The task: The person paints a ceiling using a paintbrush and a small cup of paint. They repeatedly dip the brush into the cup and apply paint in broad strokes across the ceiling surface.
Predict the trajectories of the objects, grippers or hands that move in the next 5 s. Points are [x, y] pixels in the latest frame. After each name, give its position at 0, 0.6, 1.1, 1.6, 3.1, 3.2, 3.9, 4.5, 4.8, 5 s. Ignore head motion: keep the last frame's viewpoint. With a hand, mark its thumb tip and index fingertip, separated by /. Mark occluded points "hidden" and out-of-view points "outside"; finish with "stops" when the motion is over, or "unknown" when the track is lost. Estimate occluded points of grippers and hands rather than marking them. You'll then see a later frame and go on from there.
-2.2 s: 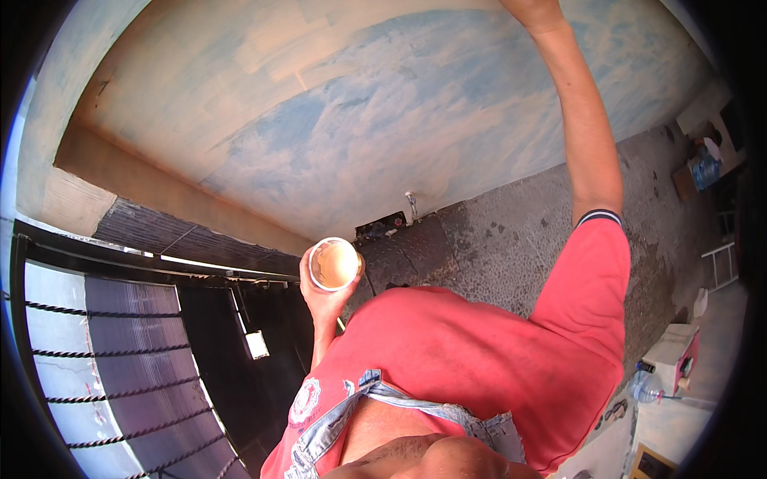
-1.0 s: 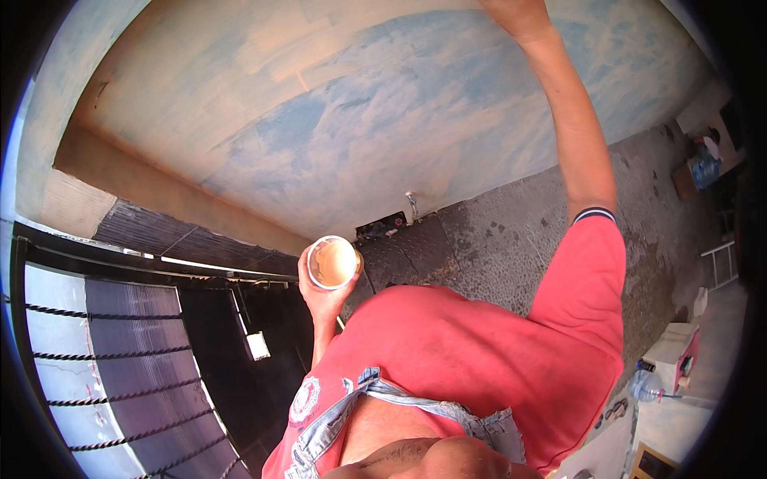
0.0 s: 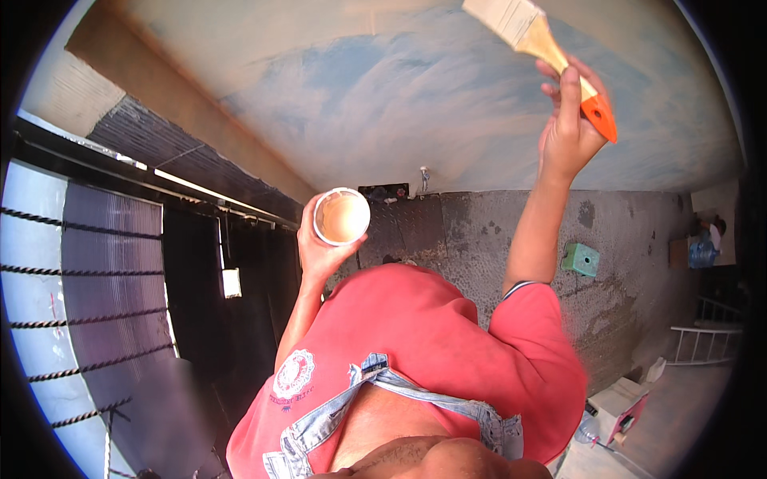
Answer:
small white paint cup: [342, 217] [343, 219] [350, 218] [340, 232] [339, 231] [338, 231] [336, 232] [339, 218] [336, 209] [338, 211]
orange-tipped paintbrush: [545, 50] [473, 154] [447, 178] [437, 117] [484, 58] [466, 54] [544, 49] [496, 118] [407, 170] [389, 174]
left hand: [366, 234]/[327, 195] [364, 237]/[328, 197] [370, 237]/[334, 196] [361, 248]/[325, 213] [361, 249]/[325, 211] [360, 249]/[324, 211] [357, 249]/[321, 213] [360, 234]/[324, 199] [357, 225]/[319, 192] [360, 226]/[324, 190]
right hand: [568, 67]/[569, 55] [515, 170]/[500, 162] [491, 179]/[480, 174] [461, 127]/[457, 117] [532, 82]/[530, 75] [492, 68]/[491, 59] [563, 62]/[562, 57] [529, 131]/[525, 123] [439, 164]/[433, 155] [404, 164]/[400, 158]

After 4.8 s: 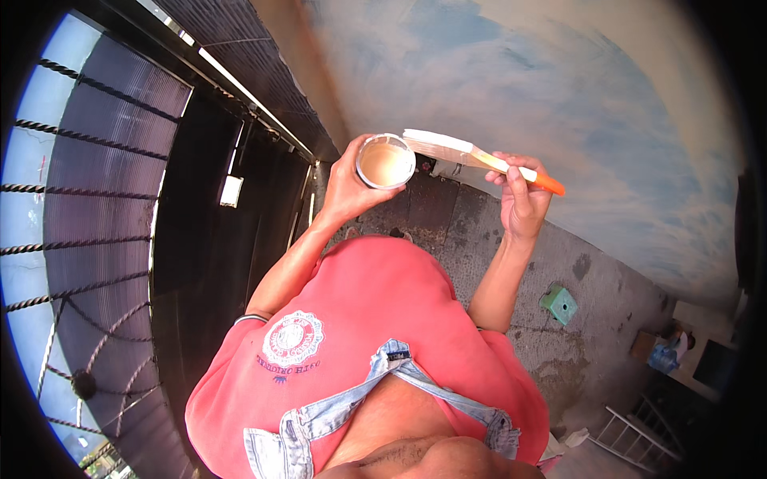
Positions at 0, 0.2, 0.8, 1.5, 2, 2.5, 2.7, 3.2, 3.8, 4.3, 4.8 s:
small white paint cup: [386, 162] [386, 164] [394, 174] [392, 174] [382, 175] [384, 181] [387, 181] [396, 176] [412, 182] [413, 181] [410, 175]
orange-tipped paintbrush: [479, 158] [464, 154] [411, 155] [433, 151] [444, 158] [444, 172] [448, 173] [460, 173] [470, 176] stops
left hand: [400, 187]/[375, 137] [402, 188]/[381, 137] [407, 201]/[386, 148] [405, 199]/[384, 146] [399, 199]/[379, 147] [401, 207]/[382, 154] [403, 207]/[384, 154] [413, 203]/[393, 150] [428, 204]/[406, 156] [431, 204]/[407, 156] [431, 194]/[403, 150]
right hand: [512, 168]/[510, 157] [485, 152]/[482, 144] [408, 157]/[410, 151] [445, 134]/[443, 134] [468, 143]/[464, 144] [469, 160]/[464, 159] [471, 162]/[467, 161] [481, 165]/[477, 162] [487, 168]/[484, 165] [488, 165]/[485, 162] [489, 163]/[482, 159]

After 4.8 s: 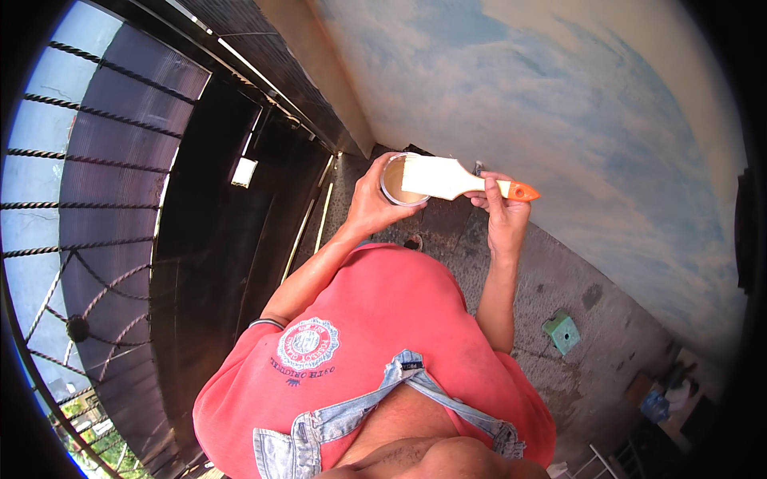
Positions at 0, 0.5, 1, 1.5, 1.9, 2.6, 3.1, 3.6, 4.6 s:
small white paint cup: [404, 181] [376, 150] [338, 117] [329, 111] [328, 115] [334, 120] [335, 124] [331, 111] [319, 121]
orange-tipped paintbrush: [467, 183] [441, 157] [394, 130] [382, 127] [382, 131] [363, 130] [360, 124] [395, 101] [489, 41]
left hand: [423, 203]/[401, 155] [395, 171]/[371, 125] [351, 139]/[338, 96] [339, 134]/[330, 91] [338, 137]/[331, 94] [341, 144]/[336, 99] [343, 146]/[337, 102] [339, 131]/[329, 90] [326, 142]/[317, 102]
right hand: [487, 178]/[482, 173] [464, 156]/[461, 153] [416, 128]/[415, 127] [404, 126]/[403, 125] [406, 132]/[405, 130] [370, 133]/[380, 126] [370, 119]/[378, 115] [419, 108]/[419, 104] [496, 60]/[510, 55]

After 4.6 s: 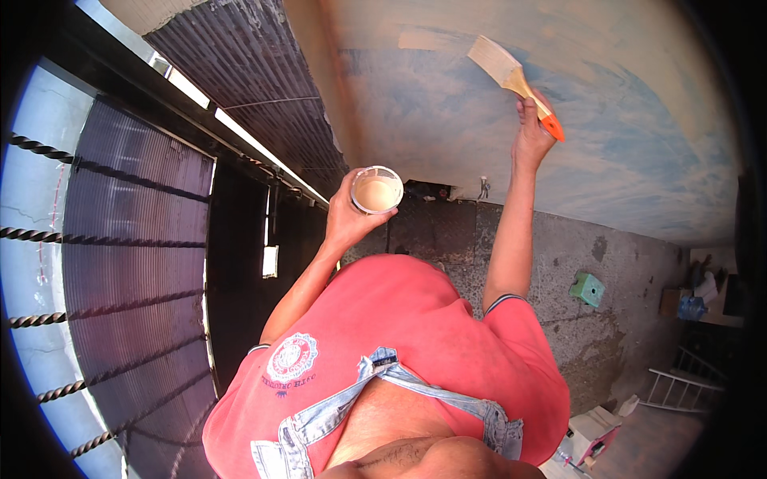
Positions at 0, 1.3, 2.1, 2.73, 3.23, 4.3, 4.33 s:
small white paint cup: [376, 190] [381, 203] [402, 211] [392, 210] [409, 210] [413, 219] [415, 220]
orange-tipped paintbrush: [516, 81] [525, 84] [464, 84] [533, 84] [565, 124] [623, 147] [622, 150]
left hand: [393, 211]/[364, 170] [398, 222]/[371, 183] [420, 231]/[391, 189] [410, 232]/[382, 190] [423, 231]/[403, 182] [430, 244]/[407, 195] [431, 245]/[408, 196]
right hand: [529, 99]/[535, 90] [536, 99]/[539, 91] [475, 96]/[477, 87] [541, 94]/[543, 87] [564, 134]/[569, 128] [625, 158]/[627, 153] [625, 159]/[627, 155]

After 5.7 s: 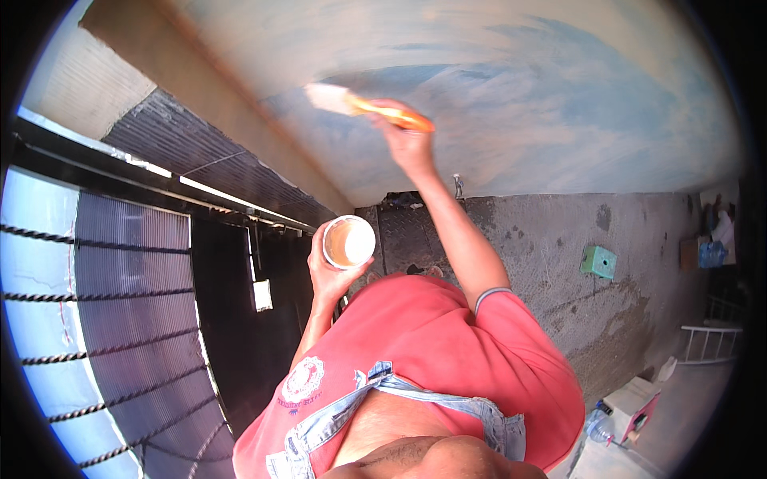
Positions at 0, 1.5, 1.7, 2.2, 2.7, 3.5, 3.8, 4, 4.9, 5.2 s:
small white paint cup: [348, 242] [359, 240] [366, 239] [383, 236] [405, 240] [425, 239] [419, 241] [419, 235] [375, 241] [377, 241]
orange-tipped paintbrush: [363, 107] [476, 77] [539, 86] [533, 107] [560, 94] [542, 91] [594, 109] [617, 131] [489, 81] [586, 112]
left hand: [370, 258]/[332, 223] [381, 258]/[348, 219] [388, 256]/[355, 218] [404, 253]/[370, 214] [425, 256]/[390, 219] [446, 256]/[411, 216] [443, 258]/[405, 219] [441, 254]/[404, 215] [399, 256]/[359, 221] [399, 259]/[361, 219]
right hand: [373, 117]/[373, 104] [480, 87]/[482, 79] [545, 93]/[546, 86] [539, 116]/[541, 108] [568, 103]/[568, 96] [548, 98]/[547, 90] [600, 117]/[600, 112] [621, 141]/[621, 136] [501, 89]/[501, 80] [593, 121]/[595, 116]

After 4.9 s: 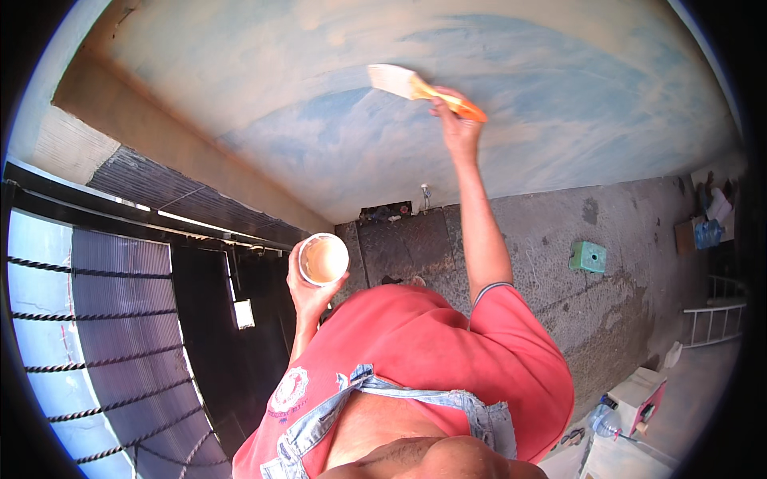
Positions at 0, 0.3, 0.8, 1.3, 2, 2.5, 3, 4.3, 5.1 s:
small white paint cup: [324, 259] [326, 259] [338, 240] [347, 233] [361, 243] [356, 240] [354, 219] [352, 237] [358, 241]
orange-tipped paintbrush: [423, 91] [539, 106] [419, 155] [387, 205] [351, 225] [381, 208] [426, 160] [476, 83] [571, 80]
left hand: [348, 272]/[308, 241] [348, 274]/[310, 240] [357, 256]/[323, 220] [364, 251]/[332, 214] [375, 261]/[344, 219] [374, 258]/[342, 219] [372, 236]/[337, 199] [372, 255]/[339, 217] [380, 258]/[345, 221]
right hand: [436, 97]/[436, 88] [547, 115]/[550, 110] [446, 159]/[441, 146] [397, 198]/[394, 193] [349, 230]/[354, 224] [384, 197]/[383, 194] [454, 153]/[445, 155] [495, 94]/[496, 85] [586, 90]/[587, 86]

